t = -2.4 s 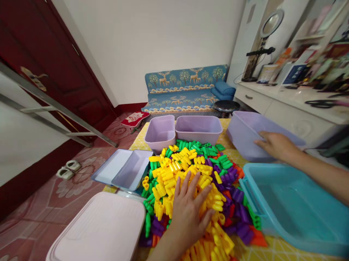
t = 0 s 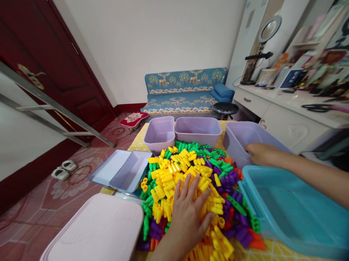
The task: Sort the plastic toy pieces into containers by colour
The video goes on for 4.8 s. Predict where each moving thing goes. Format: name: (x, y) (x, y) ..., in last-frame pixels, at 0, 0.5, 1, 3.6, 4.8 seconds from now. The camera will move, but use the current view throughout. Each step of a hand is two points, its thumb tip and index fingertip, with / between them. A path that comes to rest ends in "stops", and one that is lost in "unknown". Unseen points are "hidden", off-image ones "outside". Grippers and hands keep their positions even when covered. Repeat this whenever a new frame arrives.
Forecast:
left hand: (211, 212)/(212, 190) (211, 212)/(213, 191) (211, 212)/(213, 191) (200, 218)/(190, 183) (170, 188)/(163, 177)
right hand: (247, 156)/(246, 156) (234, 154)/(231, 153) (235, 158)/(231, 150) unknown

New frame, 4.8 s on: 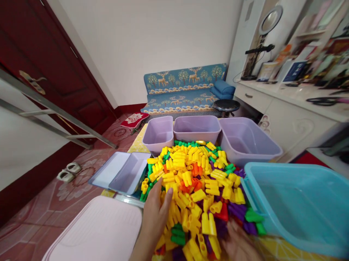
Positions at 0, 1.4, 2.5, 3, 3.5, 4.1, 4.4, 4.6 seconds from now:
heap of colourful plastic toy pieces: (196, 194) (193, 202) (196, 196) (194, 194) (192, 196) (195, 200) stops
left hand: (169, 190)/(162, 179) (195, 159)/(183, 136) (174, 161)/(169, 156) (185, 162)/(177, 159) (193, 168)/(192, 158) (179, 171)/(185, 149) (173, 164)/(168, 155) (182, 160)/(169, 154)
right hand: (229, 217)/(214, 206) (210, 140)/(202, 133) unknown

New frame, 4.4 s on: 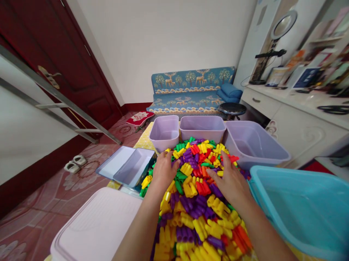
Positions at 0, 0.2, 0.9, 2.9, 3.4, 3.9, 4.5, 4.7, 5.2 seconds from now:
heap of colourful plastic toy pieces: (198, 197) (197, 196) (196, 194) (201, 196) (198, 195) (196, 212) (198, 203) stops
left hand: (178, 162)/(174, 153) (186, 159)/(174, 153) (200, 168)/(195, 154) (198, 238)/(183, 193) (195, 178)/(186, 154) (198, 132)/(195, 114) (188, 155)/(189, 134) (180, 193)/(182, 176) outside/(171, 244)
right hand: (209, 168)/(222, 153) (206, 164)/(216, 160) (201, 156)/(201, 153) (221, 221)/(213, 219) (214, 171)/(205, 167) (216, 124)/(211, 112) (199, 152)/(197, 131) (208, 202)/(203, 181) outside/(222, 241)

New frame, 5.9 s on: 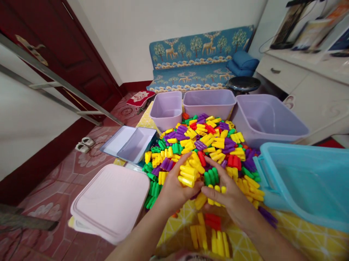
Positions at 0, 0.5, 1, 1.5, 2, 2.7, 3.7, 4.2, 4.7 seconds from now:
heap of colourful plastic toy pieces: (203, 164) (207, 164) (201, 162) (200, 156) (200, 159) (200, 163) (199, 168) stops
left hand: (203, 183)/(191, 152) (202, 129)/(195, 106) (176, 242)/(192, 207) (197, 185)/(199, 159) (171, 174)/(163, 154) (188, 167)/(181, 141) (198, 159)/(201, 139) (197, 159)/(200, 142) (197, 159)/(200, 145)
right hand: (203, 183)/(206, 158) (226, 125)/(235, 91) (242, 255)/(224, 212) (207, 177)/(213, 152) (228, 174)/(232, 157) (200, 174)/(202, 146) (205, 157)/(207, 142) (204, 158)/(207, 144) (206, 160)/(210, 147)

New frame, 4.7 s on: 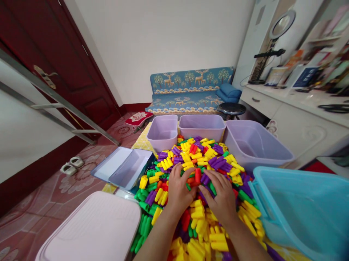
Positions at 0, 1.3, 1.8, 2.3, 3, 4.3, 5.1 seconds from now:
green plastic toy piece: (212, 188) (208, 197) (210, 196) (296, 188) (277, 201) stops
red plastic toy piece: (197, 175) (197, 175) (197, 179) (196, 178) (197, 181) (200, 183) (158, 161)
left hand: (193, 184)/(195, 169) (197, 183)/(193, 165) (197, 182)/(197, 176) (190, 178)/(193, 174) (190, 177)/(194, 174) (193, 180)/(195, 174) (164, 169)/(154, 155)
right hand: (202, 185)/(205, 171) (219, 205)/(203, 192) (217, 203)/(209, 195) (276, 184)/(272, 176) (202, 188)/(205, 181) (206, 187)/(206, 180) (203, 191)/(201, 184)

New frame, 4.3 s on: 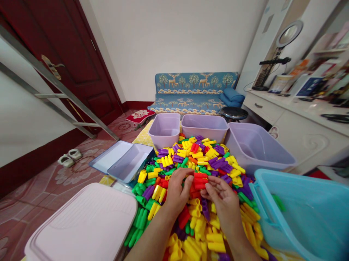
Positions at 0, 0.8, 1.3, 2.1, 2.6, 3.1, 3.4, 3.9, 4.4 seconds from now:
red plastic toy piece: (200, 181) (159, 155) (166, 158) (201, 182) (138, 156) (127, 173) stops
left hand: (193, 177)/(195, 172) (165, 164)/(156, 150) (168, 162)/(163, 152) (198, 181)/(197, 175) (140, 160)/(143, 156) (192, 178)/(192, 169) (197, 189)/(198, 168) (200, 188)/(200, 172) (195, 186)/(200, 173)
right hand: (206, 184)/(207, 178) (204, 188)/(201, 182) (204, 188)/(201, 184) (205, 189)/(207, 176) (208, 188)/(208, 178) (213, 186)/(212, 179) (209, 185)/(211, 172) (207, 188)/(207, 173) (207, 191)/(205, 172)

